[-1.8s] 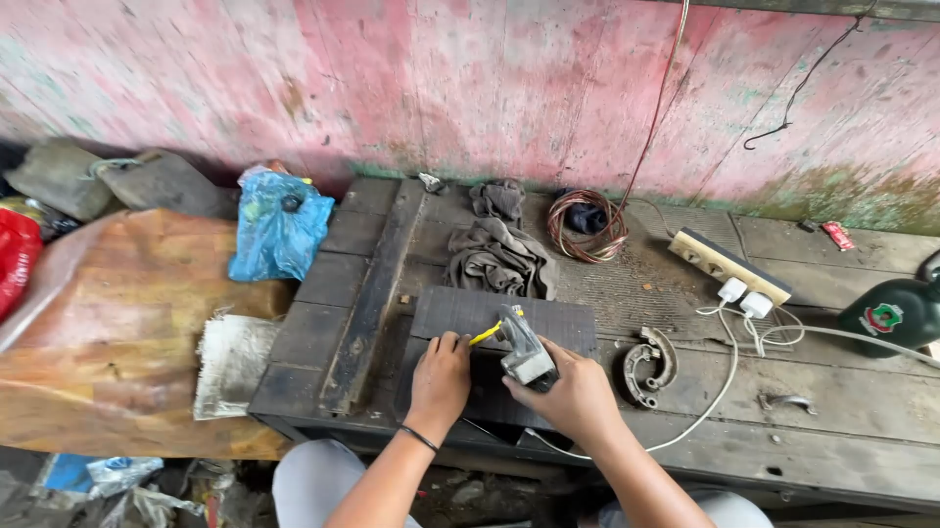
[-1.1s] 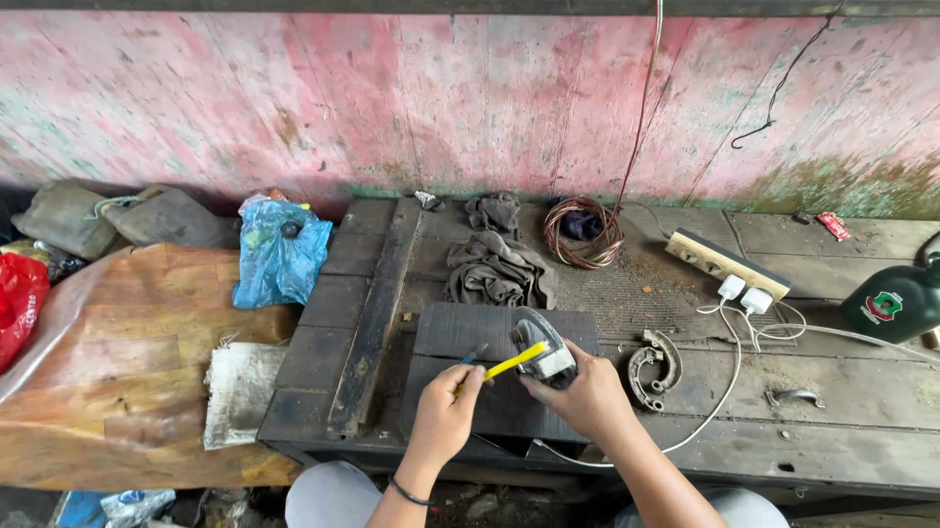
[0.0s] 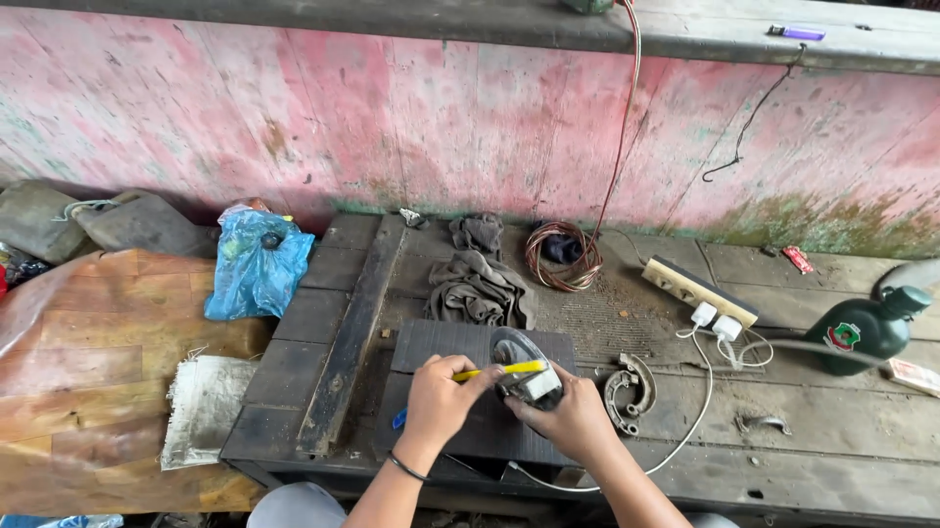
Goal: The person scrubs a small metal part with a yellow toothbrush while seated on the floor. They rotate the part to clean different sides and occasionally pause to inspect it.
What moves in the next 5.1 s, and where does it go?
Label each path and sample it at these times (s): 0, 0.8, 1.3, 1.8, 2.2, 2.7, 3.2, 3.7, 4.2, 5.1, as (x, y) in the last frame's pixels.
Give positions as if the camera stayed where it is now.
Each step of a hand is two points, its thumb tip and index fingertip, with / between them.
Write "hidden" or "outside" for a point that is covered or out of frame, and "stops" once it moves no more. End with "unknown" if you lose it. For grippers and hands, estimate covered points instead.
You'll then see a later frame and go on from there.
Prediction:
round metal brake plate: (526, 368) (511, 387) (510, 375) (517, 367) (530, 376) (504, 385) (520, 378) (505, 378) stops
yellow toothbrush: (498, 371) (498, 366) (489, 390) (447, 354) (467, 379) (489, 391) (489, 387) (470, 368) (480, 378) (481, 399)
left hand: (503, 373)/(475, 391) (506, 364)/(470, 377) (497, 394)/(462, 405) (448, 357)/(420, 374) (467, 384)/(441, 406) (475, 394)/(453, 411) (476, 392)/(454, 411) (454, 376)/(446, 390) (463, 387)/(453, 399) (474, 405)/(449, 412)
right hand: (513, 407)/(526, 377) (490, 423)/(512, 380) (489, 418)/(515, 369) (491, 406)/(526, 370) (503, 405)/(530, 381) (492, 424)/(519, 399) (490, 412)/(533, 385) (482, 420)/(520, 385) (484, 420)/(518, 389) (491, 422)/(513, 402)

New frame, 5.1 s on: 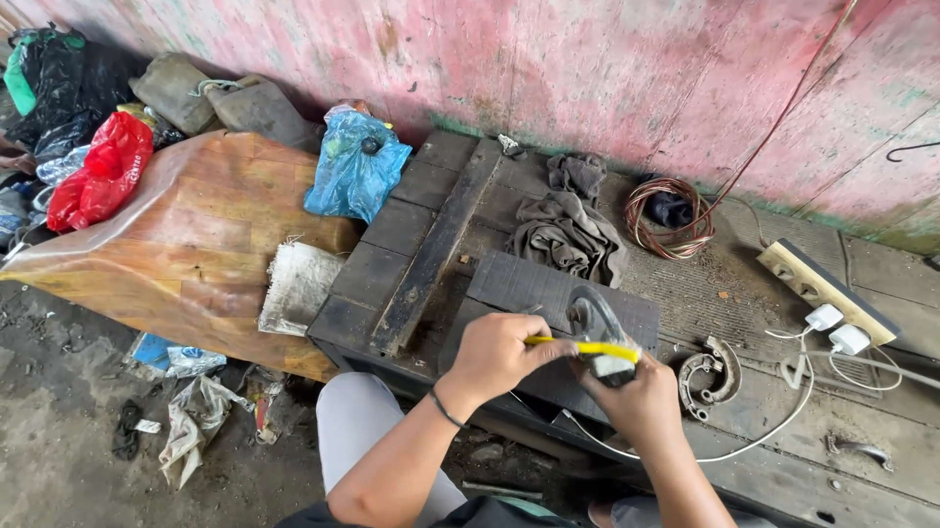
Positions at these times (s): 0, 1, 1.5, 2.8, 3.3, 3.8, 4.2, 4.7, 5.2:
round metal brake plate: (601, 336) (614, 333) (605, 338) (575, 342) (615, 346) (633, 360) (615, 352) (631, 354) (616, 355)
yellow toothbrush: (582, 346) (583, 330) (574, 327) (507, 300) (539, 309) (541, 298) (562, 297) (538, 285) (553, 280)
left hand: (575, 350)/(542, 350) (572, 329)/(552, 343) (563, 330)/(548, 342) (497, 303)/(478, 316) (526, 311)/(504, 332) (533, 304)/(513, 316) (554, 295)/(526, 302) (538, 294)/(505, 293) (547, 291)/(514, 302)
right hand: (581, 371)/(608, 358) (591, 367)/(617, 338) (583, 372)/(614, 341) (557, 392)/(588, 335) (586, 373)/(615, 363) (600, 365)/(633, 378) (588, 380)/(615, 363) (595, 376)/(623, 364) (585, 380)/(612, 370)

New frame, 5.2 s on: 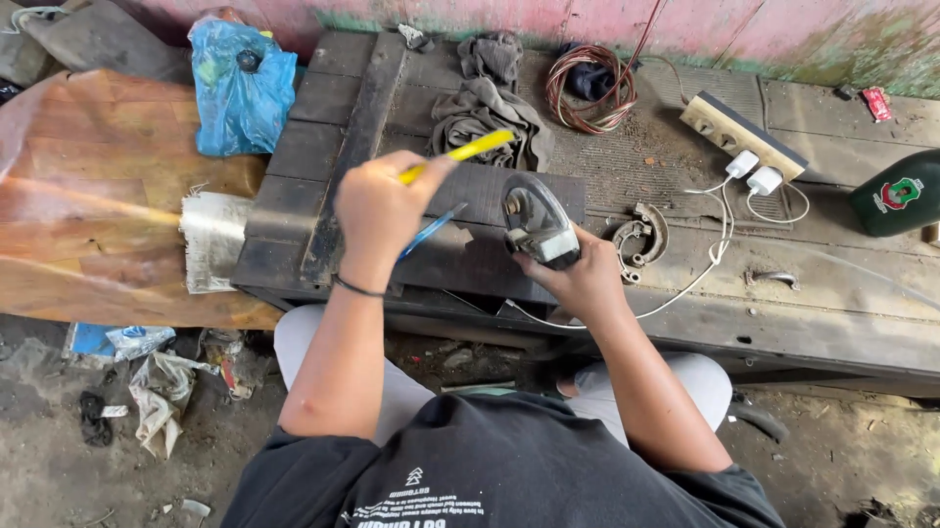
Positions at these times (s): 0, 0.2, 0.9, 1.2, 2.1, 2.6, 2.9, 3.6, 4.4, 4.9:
yellow toothbrush: (458, 154) (497, 182) (527, 233) (479, 171) (501, 206) (508, 237) (455, 159) (467, 202) (470, 222) (475, 259)
left hand: (453, 167)/(423, 186) (496, 194)/(465, 202) (510, 227)/(499, 232) (474, 182)/(457, 194) (482, 213)/(475, 215) (498, 237)/(485, 239) (453, 174)/(427, 189) (440, 227)/(450, 204) (432, 222)/(428, 211) (452, 184)/(459, 177)
right hand: (512, 252)/(539, 238) (516, 247)/(546, 237) (513, 255)/(545, 248) (515, 259)/(545, 238) (516, 268)/(546, 253) (515, 261)/(543, 256) (514, 262)/(545, 252) (522, 242)/(559, 241) (513, 267)/(548, 250) (527, 272)/(545, 244)

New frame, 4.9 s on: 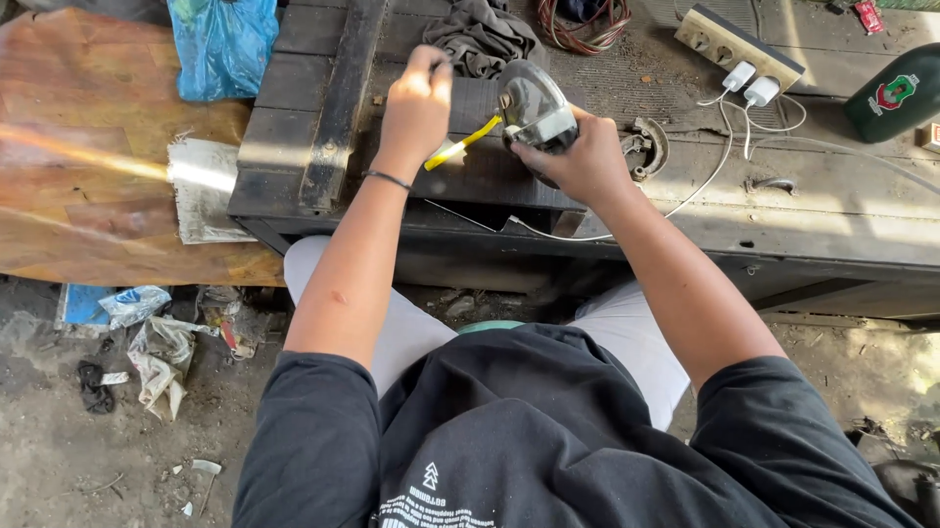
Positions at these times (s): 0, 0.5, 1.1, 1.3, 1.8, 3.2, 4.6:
left hand: (442, 73)/(449, 68) (495, 74)/(505, 67) (493, 73)/(500, 75) (497, 74)/(503, 75) (521, 97)/(531, 95) (517, 88)/(523, 93) (512, 84)/(518, 85)

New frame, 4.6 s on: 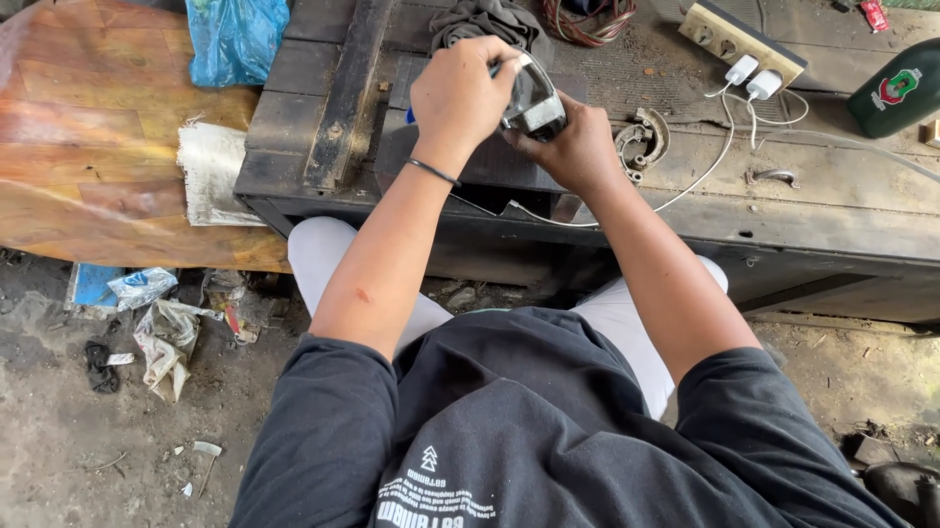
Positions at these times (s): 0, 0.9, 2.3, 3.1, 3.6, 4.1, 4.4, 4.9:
left hand: (507, 64)/(514, 66) (520, 71)/(526, 68) (520, 76)/(525, 78) (506, 64)/(510, 69) (535, 82)/(539, 88) (523, 63)/(527, 67) (532, 73)/(533, 73) (527, 67)/(527, 73)

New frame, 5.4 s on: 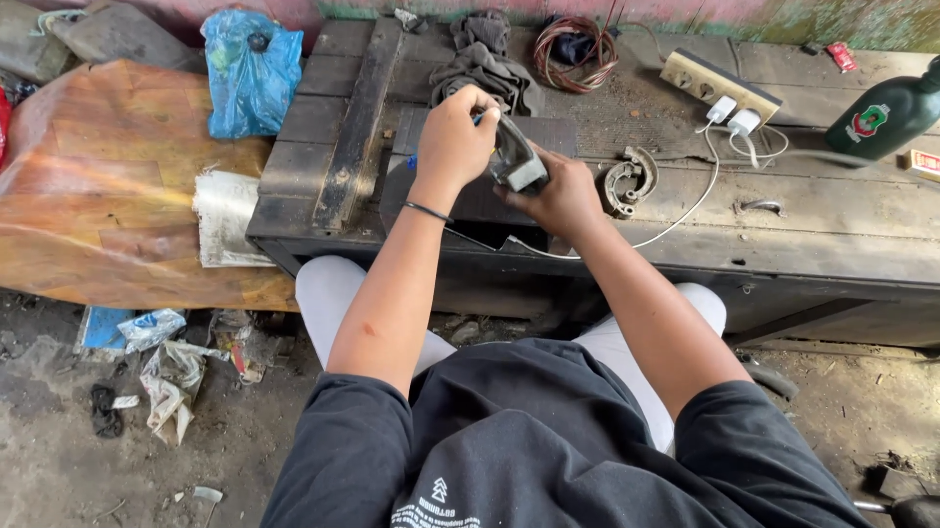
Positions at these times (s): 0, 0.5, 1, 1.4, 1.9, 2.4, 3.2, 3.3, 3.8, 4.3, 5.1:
round metal brake plate: (514, 154) (525, 145) (524, 149) (528, 148) (525, 148) (531, 147) (529, 149) (530, 146) (532, 146) (536, 149) (537, 153)
left hand: (491, 113)/(490, 117) (496, 105)/(498, 110) (500, 109)/(507, 117) (504, 110)/(509, 113) (497, 106)/(499, 114) (508, 114)/(512, 118) (508, 109)/(506, 112) (506, 109)/(508, 113) (508, 109)/(508, 113) (514, 114)/(514, 114) (517, 116)/(517, 122)
right hand: (505, 196)/(518, 143) (510, 183)/(528, 154) (508, 186)/(524, 148) (508, 184)/(525, 160) stops

